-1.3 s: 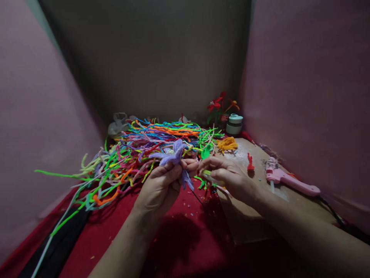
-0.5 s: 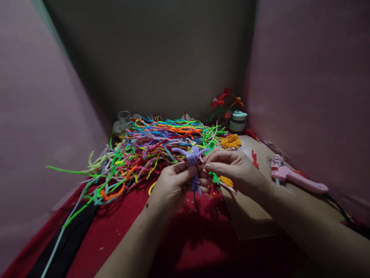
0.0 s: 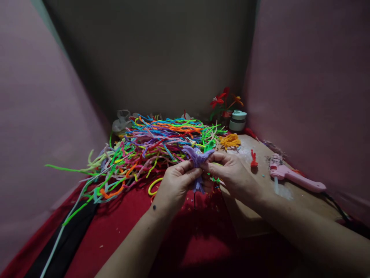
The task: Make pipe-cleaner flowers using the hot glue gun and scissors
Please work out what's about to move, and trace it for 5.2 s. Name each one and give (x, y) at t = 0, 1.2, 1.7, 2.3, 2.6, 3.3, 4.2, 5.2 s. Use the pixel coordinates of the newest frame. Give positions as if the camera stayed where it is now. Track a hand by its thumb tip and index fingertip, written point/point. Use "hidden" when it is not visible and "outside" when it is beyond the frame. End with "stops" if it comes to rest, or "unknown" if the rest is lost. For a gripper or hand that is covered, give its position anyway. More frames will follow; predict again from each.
purple pipe-cleaner flower: (198, 159) (205, 169) (207, 156) stops
left hand: (206, 169)/(208, 166) (204, 184)/(205, 193) (204, 170)/(201, 169) (202, 170)/(205, 171) (203, 167)/(202, 169) (203, 171)/(199, 178) (207, 169)/(206, 182) (206, 172)/(206, 181)
right hand: (201, 164)/(204, 170) (207, 183)/(208, 184) (203, 167)/(200, 163) (206, 163)/(202, 162) (207, 166)/(204, 165) (207, 166)/(204, 168) (211, 167)/(207, 162) (209, 168)/(205, 165)

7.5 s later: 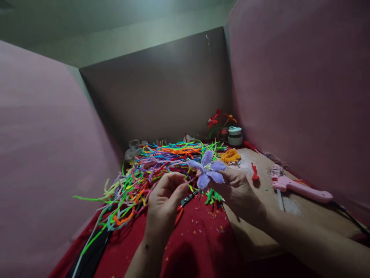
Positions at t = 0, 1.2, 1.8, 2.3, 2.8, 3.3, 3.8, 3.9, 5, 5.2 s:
purple pipe-cleaner flower: (206, 170) (207, 173) (207, 203) (205, 217) (202, 210) (201, 208) (203, 198) (201, 201) (204, 189) (203, 193)
left hand: (189, 185)/(186, 181) (204, 190)/(214, 175) (201, 191)/(213, 176) (214, 187)/(207, 197) (192, 176)/(195, 189) (184, 179)/(187, 199) (177, 193)/(190, 207) (176, 201)/(194, 219) (198, 210)/(204, 194) (204, 216)/(214, 199)
right hand: (204, 180)/(201, 190) (207, 181)/(206, 192) (203, 205)/(204, 220) (208, 217)/(213, 232) (208, 218)/(219, 232) (205, 214)/(205, 225) (207, 205)/(209, 219) (208, 203)/(204, 214) (202, 198)/(205, 213) (202, 202)/(205, 217)

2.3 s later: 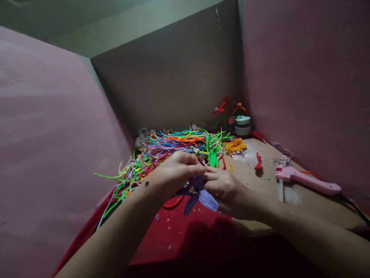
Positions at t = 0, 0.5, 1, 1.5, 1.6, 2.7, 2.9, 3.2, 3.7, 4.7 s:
purple pipe-cleaner flower: (199, 195) (196, 188) (197, 187) (199, 179) (197, 181) (201, 170) (199, 174) (202, 161) (206, 151) (206, 154)
left hand: (209, 169)/(202, 178) (189, 158)/(192, 170) (182, 161)/(185, 179) (175, 172)/(188, 187) (173, 178)/(190, 196) (193, 188)/(199, 175) (199, 194)/(208, 180) (179, 174)/(177, 169) (204, 167)/(207, 166) (208, 167)/(206, 173)
right hand: (202, 195)/(206, 207) (201, 195)/(211, 207) (200, 192)/(199, 201) (202, 184)/(203, 196) (203, 183)/(199, 192) (198, 178)/(200, 191) (197, 181)/(199, 195) (198, 167)/(201, 178) (203, 155)/(204, 167) (206, 159)/(206, 168)

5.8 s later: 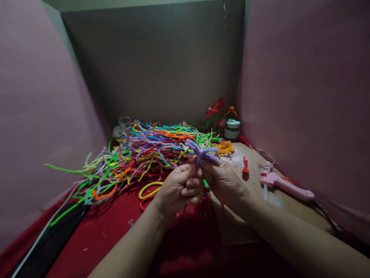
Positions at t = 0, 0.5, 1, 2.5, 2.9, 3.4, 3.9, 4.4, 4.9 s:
purple pipe-cleaner flower: (201, 154) (202, 154) (203, 155) (199, 168) (198, 173) (205, 160) (206, 157) stops
left hand: (198, 165)/(200, 175) (201, 166)/(197, 177) (197, 169)/(197, 181) (187, 156)/(186, 173) (186, 163)/(183, 172) (164, 146)/(177, 167) (210, 171)/(204, 182) (212, 180)/(210, 182) (212, 175)/(212, 180)
right hand: (200, 160)/(202, 171) (197, 165)/(193, 160) (201, 165)/(199, 165) (200, 174)/(189, 172) (200, 178)/(189, 178) (206, 167)/(196, 168) (207, 163)/(199, 164) (206, 163)/(197, 165) (204, 163)/(198, 159)

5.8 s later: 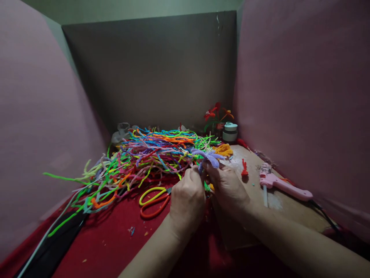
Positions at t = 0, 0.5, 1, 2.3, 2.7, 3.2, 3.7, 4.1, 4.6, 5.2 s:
purple pipe-cleaner flower: (208, 158) (207, 155) (207, 156) (204, 145) (201, 154) (198, 157) (204, 158) (206, 157) (204, 157) (208, 151)
left hand: (199, 178)/(201, 176) (202, 170)/(203, 179) (207, 177)/(203, 176) (190, 160)/(189, 152) (190, 158)/(193, 175) (207, 166)/(199, 169) (194, 158)/(196, 169) (195, 158)/(192, 167) (211, 171)/(205, 181) (202, 170)/(199, 161)
right hand: (204, 163)/(203, 167) (203, 164)/(198, 163) (204, 163)/(198, 163) (200, 152)/(195, 154) (201, 160)/(200, 168) (201, 166)/(197, 170) (205, 164)/(198, 167) (203, 164)/(197, 163) (204, 165)/(198, 167) (206, 153)/(201, 153)

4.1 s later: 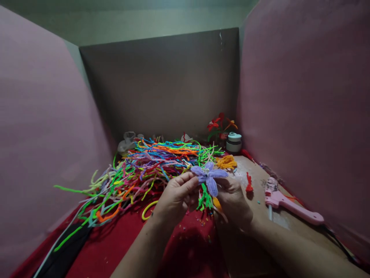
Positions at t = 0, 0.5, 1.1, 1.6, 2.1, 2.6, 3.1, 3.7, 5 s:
purple pipe-cleaner flower: (208, 175) (207, 174) (211, 168) (226, 158) (250, 145) (264, 139) (267, 137) (272, 133) (198, 167)
orange pipe-cleaner petal piece: (217, 203) (217, 203) (217, 203) (220, 206) (221, 199) (224, 206) (226, 207) hidden hidden
left hand: (197, 177)/(195, 186) (214, 192)/(208, 201) (205, 187)/(202, 177) (200, 196)/(203, 193) (201, 189)/(205, 193) (215, 179)/(221, 176) (229, 199)/(227, 199) (225, 170)/(226, 170) (196, 181)/(199, 186)
right hand: (205, 182)/(200, 181) (207, 183)/(200, 184) (209, 171)/(204, 169) (222, 163)/(220, 168) (247, 147)/(240, 146) (258, 142)/(253, 139) (267, 139)/(254, 134) (266, 138)/(260, 134) (195, 175)/(191, 173)

